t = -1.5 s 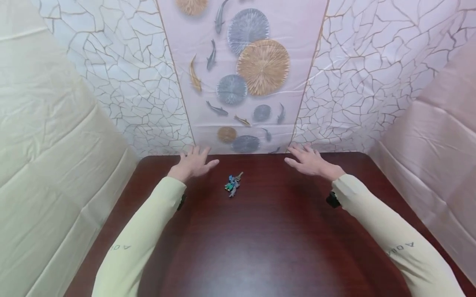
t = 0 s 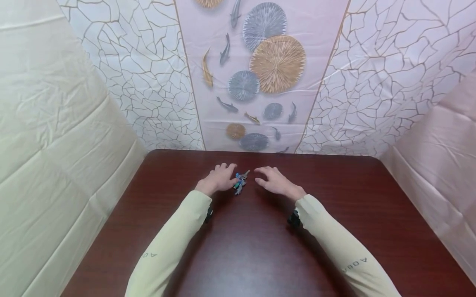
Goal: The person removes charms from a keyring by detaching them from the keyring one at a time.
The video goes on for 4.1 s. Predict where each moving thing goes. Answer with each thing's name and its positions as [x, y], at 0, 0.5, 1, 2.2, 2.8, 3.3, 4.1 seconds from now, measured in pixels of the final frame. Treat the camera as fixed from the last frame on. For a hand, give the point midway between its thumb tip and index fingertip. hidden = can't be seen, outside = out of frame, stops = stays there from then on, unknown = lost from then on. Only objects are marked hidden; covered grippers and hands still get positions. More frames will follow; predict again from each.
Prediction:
keyring with blue and gray charms: [241, 181] [241, 181] [243, 181] [242, 185] [245, 186] [251, 182] [265, 176]
green charm: [236, 186] hidden hidden hidden hidden [248, 186] [263, 181]
left hand: [242, 172] [244, 181] [247, 182] [243, 184] [244, 181] [249, 175] [265, 172]
right hand: [259, 174] [252, 178] [249, 180] [249, 184] [253, 180] [258, 174] [268, 165]

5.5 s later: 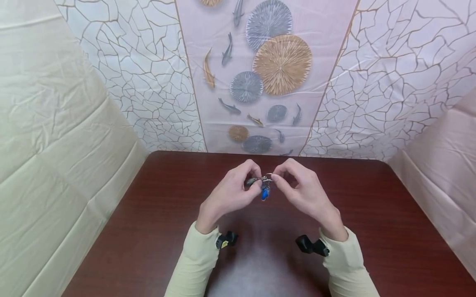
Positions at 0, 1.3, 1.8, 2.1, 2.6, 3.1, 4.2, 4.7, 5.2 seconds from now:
keyring with blue and gray charms: [266, 187] [276, 192] [274, 191] [271, 191] [270, 191] [265, 191] stops
left hand: [264, 180] [277, 187] [272, 185] [267, 183] [272, 184] [268, 180] stops
right hand: [277, 177] [283, 178] [281, 180] [282, 180] [280, 181] [275, 186] [273, 188] stops

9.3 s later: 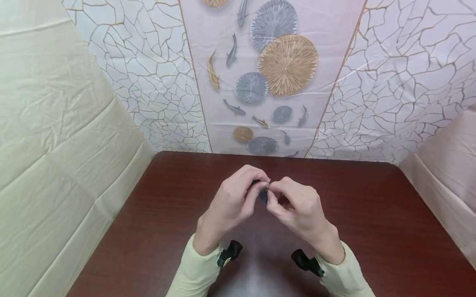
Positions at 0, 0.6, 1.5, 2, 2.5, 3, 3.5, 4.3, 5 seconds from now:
keyring with blue and gray charms: [264, 196] [271, 191] [275, 185] [271, 192] [270, 202] [274, 194] [272, 196] [271, 198] [272, 201]
left hand: [271, 182] [274, 185] [278, 183] [276, 183] [275, 186] [273, 185] [276, 186] [276, 187] [279, 192]
right hand: [277, 193] [282, 185] [283, 183] [281, 177] [280, 185] [285, 181] [281, 179] [283, 184] [283, 186]

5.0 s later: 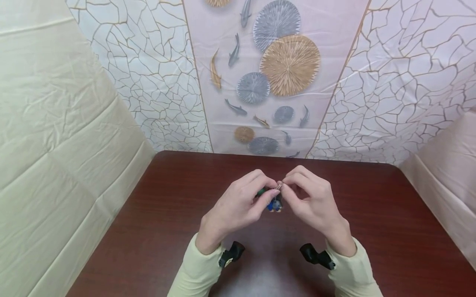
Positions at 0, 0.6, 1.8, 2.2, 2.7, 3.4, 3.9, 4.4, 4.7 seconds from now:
green charm: [261, 192] [260, 192] [256, 188] [259, 191] [258, 192] [243, 182] [239, 175] hidden hidden
left hand: [282, 192] [281, 192] [277, 188] [278, 190] [277, 191] [263, 180] [257, 174] [253, 177] [246, 182]

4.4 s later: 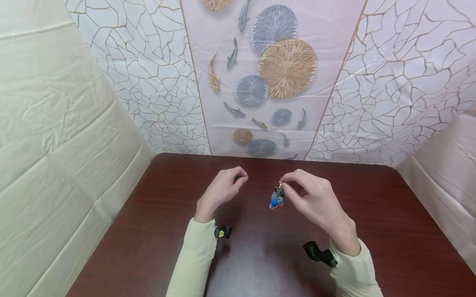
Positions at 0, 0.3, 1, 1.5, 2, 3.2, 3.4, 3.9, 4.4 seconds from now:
left hand: [251, 178] [245, 183] [240, 192] [238, 189] [242, 183] [262, 176] [270, 184] [281, 196] [282, 197]

